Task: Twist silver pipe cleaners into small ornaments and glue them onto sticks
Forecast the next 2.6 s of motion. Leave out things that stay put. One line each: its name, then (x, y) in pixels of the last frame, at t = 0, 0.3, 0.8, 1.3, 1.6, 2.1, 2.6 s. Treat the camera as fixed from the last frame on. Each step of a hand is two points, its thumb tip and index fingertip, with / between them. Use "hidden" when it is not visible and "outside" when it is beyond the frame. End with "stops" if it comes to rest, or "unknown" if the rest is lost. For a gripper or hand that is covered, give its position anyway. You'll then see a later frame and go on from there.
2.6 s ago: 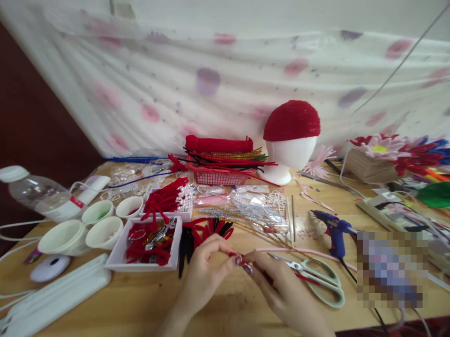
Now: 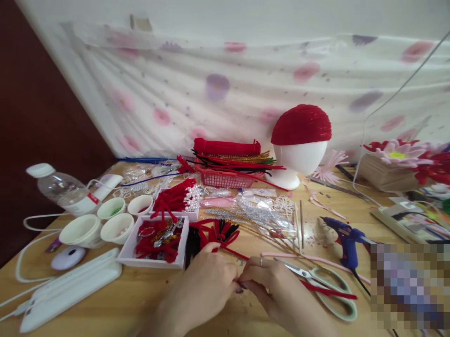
red pipe cleaner: (240, 283) (238, 279) (240, 282) (245, 264) (242, 259) (244, 290) (243, 275)
left hand: (239, 281)/(236, 291) (230, 272)/(229, 286) (239, 280)/(239, 287) (243, 260)/(238, 276) (236, 251)/(238, 267) (234, 253)/(240, 265) (239, 277)/(239, 287)
right hand: (249, 277)/(241, 295) (244, 276)/(240, 291) (243, 278)/(242, 292) (248, 263)/(244, 270) (243, 258)/(241, 261) (240, 261)/(234, 264) (248, 273)/(245, 288)

